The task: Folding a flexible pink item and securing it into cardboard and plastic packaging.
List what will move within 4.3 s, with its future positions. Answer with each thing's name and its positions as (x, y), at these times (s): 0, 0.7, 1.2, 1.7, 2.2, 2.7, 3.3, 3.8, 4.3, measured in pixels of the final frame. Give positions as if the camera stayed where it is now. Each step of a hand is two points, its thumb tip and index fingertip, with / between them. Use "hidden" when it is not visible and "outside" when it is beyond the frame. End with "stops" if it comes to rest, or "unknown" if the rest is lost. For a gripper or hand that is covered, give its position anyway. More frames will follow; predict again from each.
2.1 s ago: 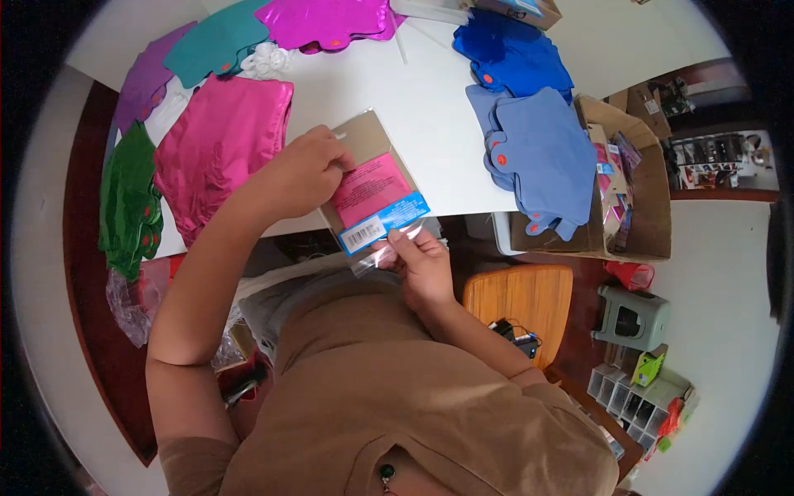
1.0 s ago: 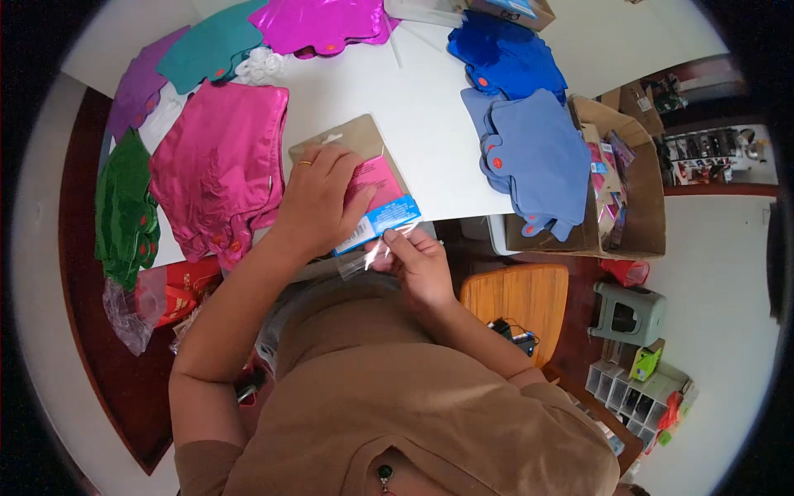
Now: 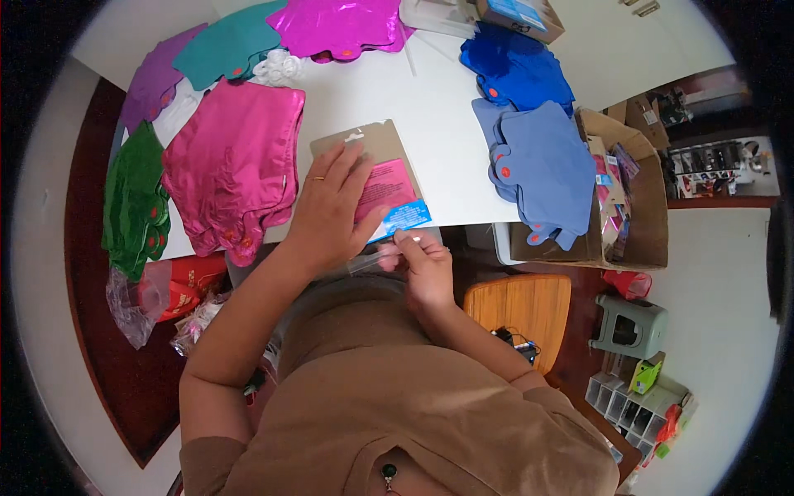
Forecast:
left hand: (376, 204)/(369, 158) (397, 186)/(378, 132) (391, 227)/(392, 174) (410, 228)/(413, 170) (397, 220)/(404, 173) (372, 243)/(373, 215) (370, 237)/(370, 218) stops

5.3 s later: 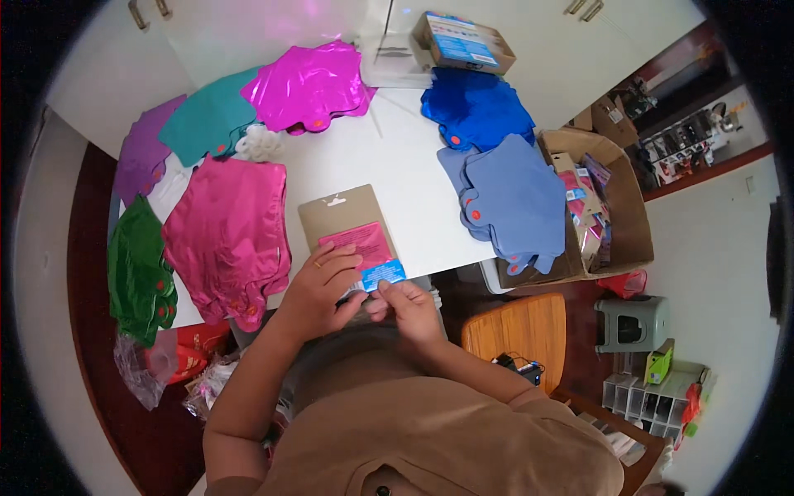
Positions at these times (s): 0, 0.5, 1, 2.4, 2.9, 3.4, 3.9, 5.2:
thin translucent plastic strip: (377, 122) (377, 122) (377, 122) (377, 122) (377, 122) (377, 122) (405, 156) (407, 295)
left hand: (357, 296)/(358, 278) (385, 244)/(372, 196) (385, 242)/(372, 188) (376, 251)/(380, 235) (365, 270)/(365, 247) (359, 288)/(353, 273) (359, 292)/(355, 278) (359, 284)/(358, 278)
right hand: (384, 284)/(376, 295) (383, 281)/(378, 293) (388, 282)/(377, 294) (387, 281)/(375, 291) (387, 279)/(376, 291) (411, 186)/(416, 193) (417, 166)/(425, 166) (433, 307)/(434, 300)

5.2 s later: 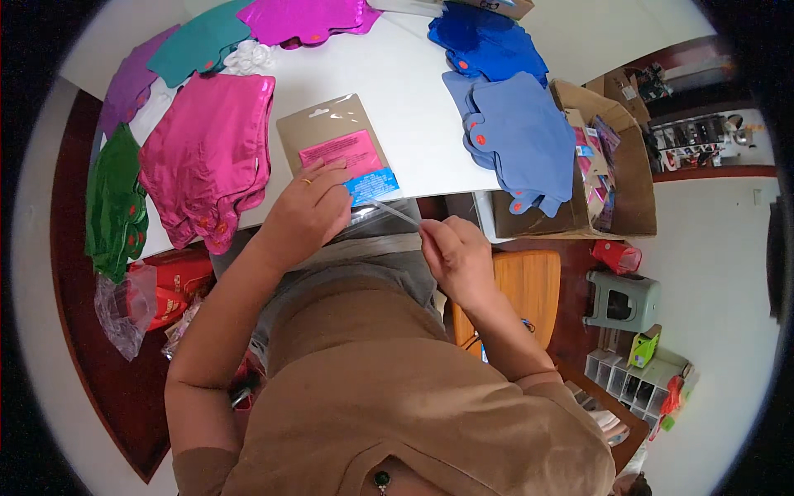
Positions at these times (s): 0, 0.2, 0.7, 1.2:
right hand: (427, 236)/(429, 227) (429, 235)/(428, 228) (411, 218)/(408, 194) (408, 204)/(380, 175)

